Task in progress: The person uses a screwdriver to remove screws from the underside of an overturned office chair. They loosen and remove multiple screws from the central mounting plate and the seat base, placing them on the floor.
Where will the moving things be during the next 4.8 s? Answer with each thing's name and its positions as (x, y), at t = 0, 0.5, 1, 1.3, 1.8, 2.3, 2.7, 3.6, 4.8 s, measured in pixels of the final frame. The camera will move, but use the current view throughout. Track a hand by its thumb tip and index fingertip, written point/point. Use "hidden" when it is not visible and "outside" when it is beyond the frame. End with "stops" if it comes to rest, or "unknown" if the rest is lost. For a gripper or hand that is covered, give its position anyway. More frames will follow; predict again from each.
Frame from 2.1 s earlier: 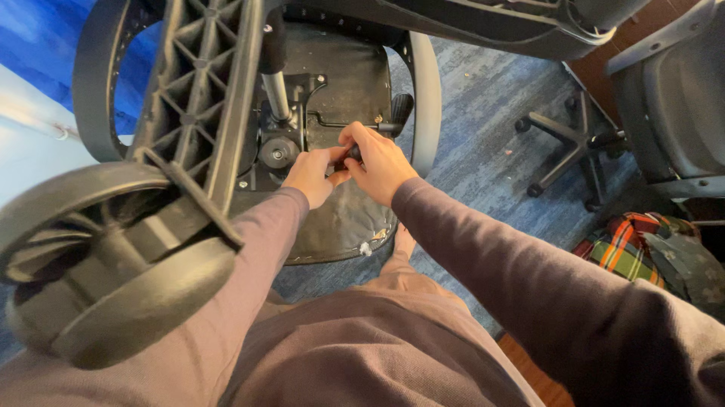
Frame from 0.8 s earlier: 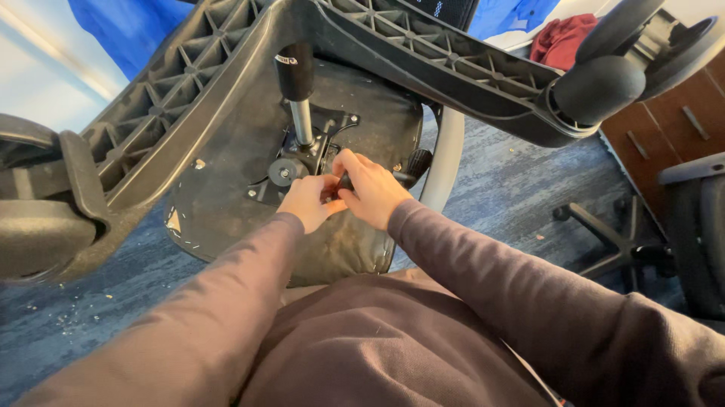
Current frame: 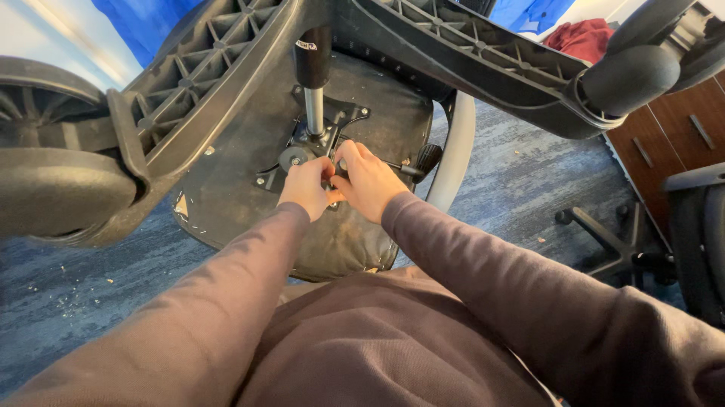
dark-handled screwdriver: (339, 171) (339, 178) (339, 177) (344, 176) (336, 171) (334, 173) (343, 167) (350, 155) (351, 166)
left hand: (341, 194)/(332, 176) (345, 198)/(338, 181) (340, 197)/(333, 180) (335, 193)/(336, 178) (344, 194)/(337, 177) (339, 195)/(336, 160) (320, 192)/(329, 134) (311, 186)/(321, 126) (310, 186)/(321, 128)
right hand: (336, 182)/(340, 161) (337, 186)/(331, 179) (337, 185)/(329, 171) (353, 182)/(334, 172) (337, 182)/(325, 160) (330, 180)/(327, 162) (343, 172)/(345, 139) (351, 152)/(350, 109) (353, 165)/(347, 123)

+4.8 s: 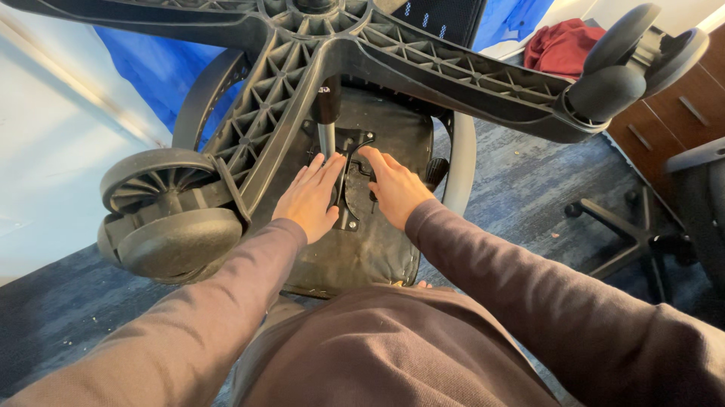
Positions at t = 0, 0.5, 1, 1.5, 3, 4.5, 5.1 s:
dark-handled screwdriver: (372, 188) (369, 190) (365, 192) (362, 193) (353, 197) (361, 197) (357, 204)
left hand: (334, 209)/(339, 156) (332, 211)/(339, 162) (328, 211)/(340, 171) (327, 211)/(344, 184) (355, 215)/(346, 198) (360, 219)/(357, 206) (358, 221)/(355, 211)
right hand: (373, 186)/(364, 149) (370, 189)/(360, 153) (364, 190)/(358, 156) (361, 193)/(360, 171) (352, 204)/(345, 194) (360, 204)/(352, 190) (351, 215)/(352, 200)

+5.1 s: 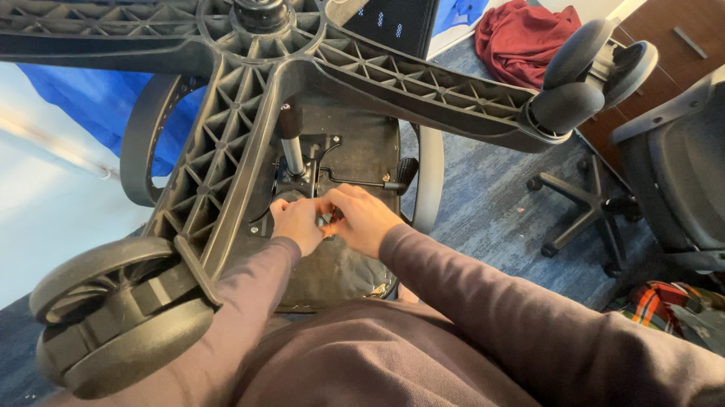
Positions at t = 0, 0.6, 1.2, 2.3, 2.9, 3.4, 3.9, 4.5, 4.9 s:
left hand: (337, 230)/(333, 219) (330, 224)/(331, 208) (340, 231)/(338, 212) (334, 234)/(336, 212) (342, 229)/(328, 203) (341, 230)/(332, 215) (343, 232)/(334, 214) stops
right hand: (330, 228)/(329, 212) (333, 217)/(333, 200) (338, 214)/(338, 196) (330, 219)/(331, 190) (339, 215)/(330, 196) (337, 214)/(332, 204) (340, 218)/(330, 210) (339, 213)/(338, 200) (334, 217)/(336, 202)

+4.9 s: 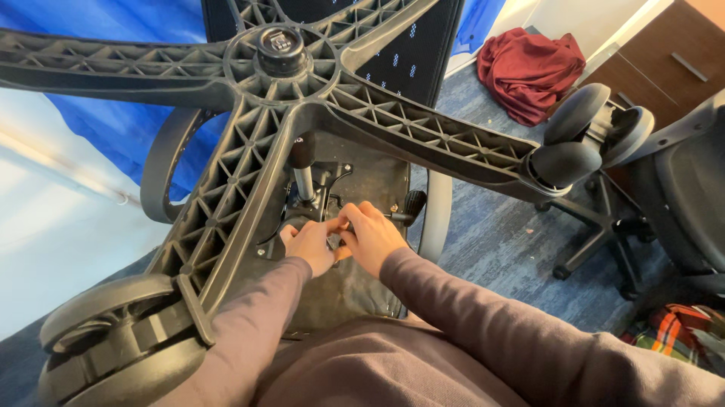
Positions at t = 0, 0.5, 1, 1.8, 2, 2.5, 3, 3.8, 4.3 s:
left hand: (349, 253)/(344, 228) (340, 253)/(344, 234) (342, 254)/(340, 229) (339, 255)/(334, 234) (340, 253)/(336, 233) (343, 247)/(345, 226) (344, 247)/(347, 225) (337, 245)/(339, 233) (329, 249)/(330, 230)
right hand: (343, 236)/(345, 221) (344, 237)/(339, 216) (339, 241)/(336, 219) (343, 246)/(328, 232) (335, 245)/(330, 228) (353, 233)/(349, 219) (357, 231)/(354, 216) (350, 237)/(334, 220) (333, 244)/(328, 226)

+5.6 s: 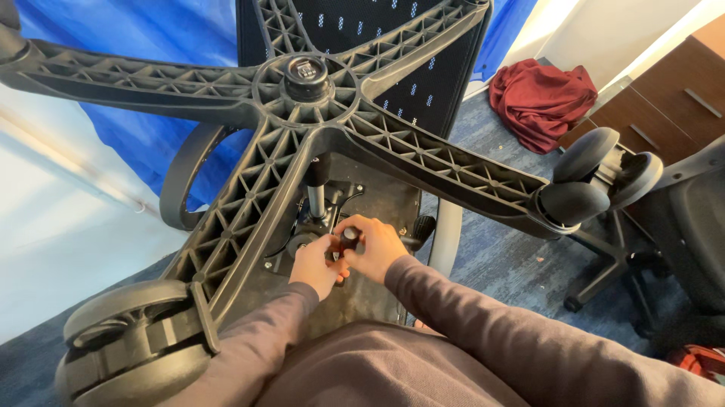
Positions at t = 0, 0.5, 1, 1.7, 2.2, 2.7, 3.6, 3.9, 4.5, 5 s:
black office chair: (316, 191) (316, 191) (316, 191) (316, 191) (316, 191) (316, 191) (315, 184) (313, 184) (327, 177) (326, 181)
dark-handled screwdriver: (349, 240) (344, 247) (344, 250) (351, 253) (372, 250) (379, 258) (384, 253) (386, 252) (369, 254) (364, 255)
metal mounting screw: (339, 279) hidden hidden (337, 276) (339, 277) (362, 254) (402, 212) stops
left hand: (345, 260)/(345, 245) (342, 262)/(343, 248) (339, 265)/(332, 246) (329, 282)/(335, 256) (333, 296)/(341, 270) (343, 306)/(356, 279) (322, 338)/(332, 307) (356, 326)/(362, 310) (326, 303)/(332, 274) (333, 319)/(340, 289)
right hand: (346, 253)/(340, 235) (340, 259)/(330, 242) (337, 260)/(330, 245) (366, 256)/(345, 240) (379, 250)/(377, 240) (384, 257)/(382, 249) (389, 255)/(386, 247) (388, 252)/(388, 245) (370, 255)/(374, 240) (365, 259)/(366, 245)

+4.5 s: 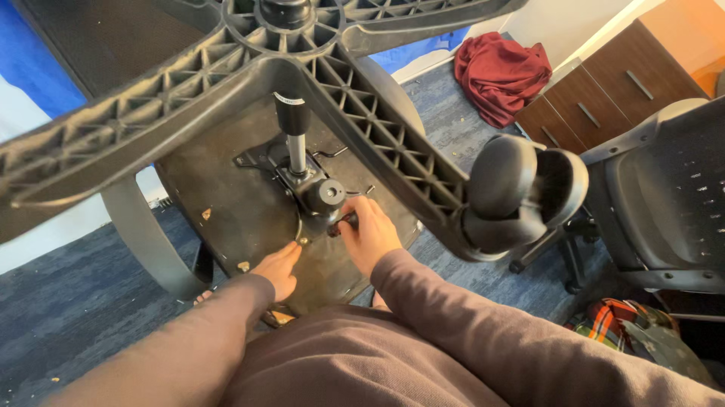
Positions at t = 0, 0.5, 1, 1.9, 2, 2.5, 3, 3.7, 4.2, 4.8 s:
dark-handled screwdriver: (342, 224) (337, 224) (334, 220) (330, 218) (329, 218) (333, 217) (330, 218) (335, 226) stops
left hand: (291, 274)/(297, 245) (299, 290)/(306, 260) (314, 239)/(325, 220) (330, 235)/(327, 219) (327, 236)/(325, 219) (331, 235)/(327, 213) (334, 238)/(325, 215) (331, 242)/(327, 220) (333, 242)/(332, 215) (333, 243)/(328, 221)
right hand: (343, 225)/(348, 209) (338, 228)/(339, 214) (329, 227)/(331, 213) (328, 230)/(324, 208) (327, 232)/(324, 213) (333, 227)/(330, 202) (330, 229)/(322, 208) (332, 238)/(329, 219) (336, 234)/(334, 209) (331, 240)/(332, 219)

